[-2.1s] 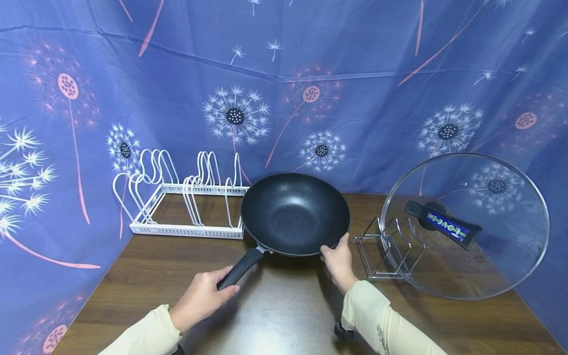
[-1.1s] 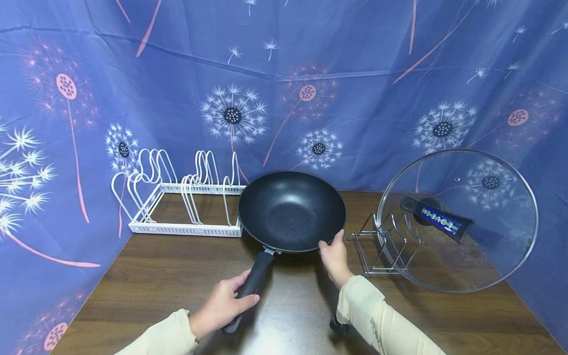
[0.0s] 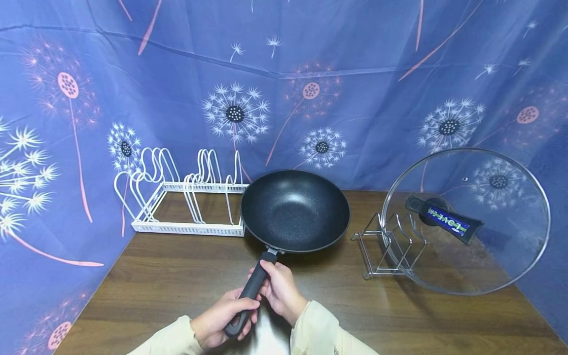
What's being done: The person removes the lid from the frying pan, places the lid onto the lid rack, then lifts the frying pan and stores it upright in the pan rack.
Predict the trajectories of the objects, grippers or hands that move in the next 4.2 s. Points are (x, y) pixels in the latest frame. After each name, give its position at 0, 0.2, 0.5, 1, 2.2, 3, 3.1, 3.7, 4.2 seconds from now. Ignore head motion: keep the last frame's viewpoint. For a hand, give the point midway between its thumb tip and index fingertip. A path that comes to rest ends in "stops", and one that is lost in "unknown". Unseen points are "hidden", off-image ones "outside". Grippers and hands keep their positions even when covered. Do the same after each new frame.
black frying pan: (295, 211) (295, 210) (296, 211) (295, 211) (298, 208) (300, 149) (300, 145) (294, 121) (281, 102)
left hand: (263, 306) (262, 307) (256, 293) (271, 269) (292, 276) (302, 242) (303, 237) (303, 216) (295, 208)
right hand: (265, 264) (263, 264) (258, 267) (244, 289) (264, 301) (276, 280) (278, 274) (284, 253) (285, 242)

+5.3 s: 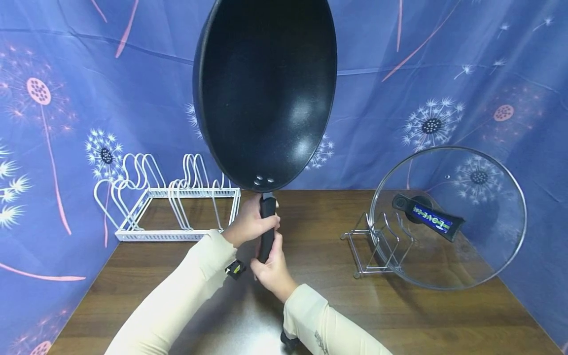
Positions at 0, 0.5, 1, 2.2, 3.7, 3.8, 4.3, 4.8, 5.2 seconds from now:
black frying pan: (265, 91) (241, 99) (256, 99) (234, 117) (201, 119) (200, 122) (189, 117) (186, 122) (184, 126)
left hand: (280, 214) (268, 221) (269, 219) (257, 240) (229, 239) (226, 240) (215, 242) (208, 244) (209, 246)
right hand: (262, 249) (254, 258) (250, 260) (237, 272) (215, 281) (211, 283) (201, 288) (196, 295) (196, 295)

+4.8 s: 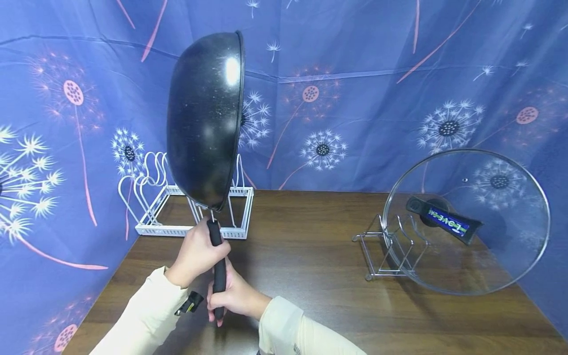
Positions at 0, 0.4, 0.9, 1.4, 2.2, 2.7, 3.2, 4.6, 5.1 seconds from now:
black frying pan: (205, 122) (203, 126) (212, 131) (216, 132) (217, 136) (216, 141) (208, 143) (215, 149) (221, 151)
left hand: (224, 240) (225, 241) (229, 241) (231, 241) (231, 242) (230, 245) (229, 247) (233, 250) (235, 249)

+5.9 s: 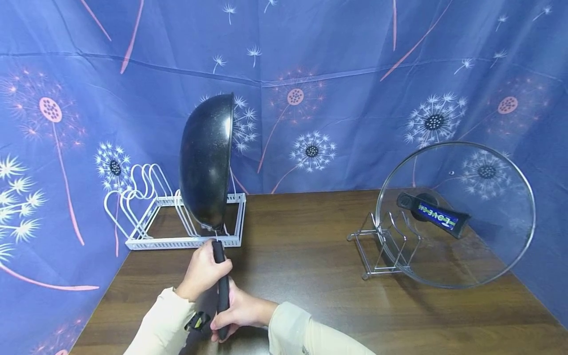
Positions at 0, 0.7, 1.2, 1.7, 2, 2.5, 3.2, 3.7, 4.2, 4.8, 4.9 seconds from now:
black frying pan: (207, 163) (209, 165) (209, 165) (213, 170) (210, 170) (207, 172) (209, 177) (211, 181) stops
left hand: (228, 260) (229, 260) (229, 260) (229, 261) (228, 262) (229, 264) (228, 267) (228, 270) stops
right hand: (214, 311) (215, 310) (217, 309) (217, 310) (217, 312) (216, 314) (216, 317) (217, 321) stops

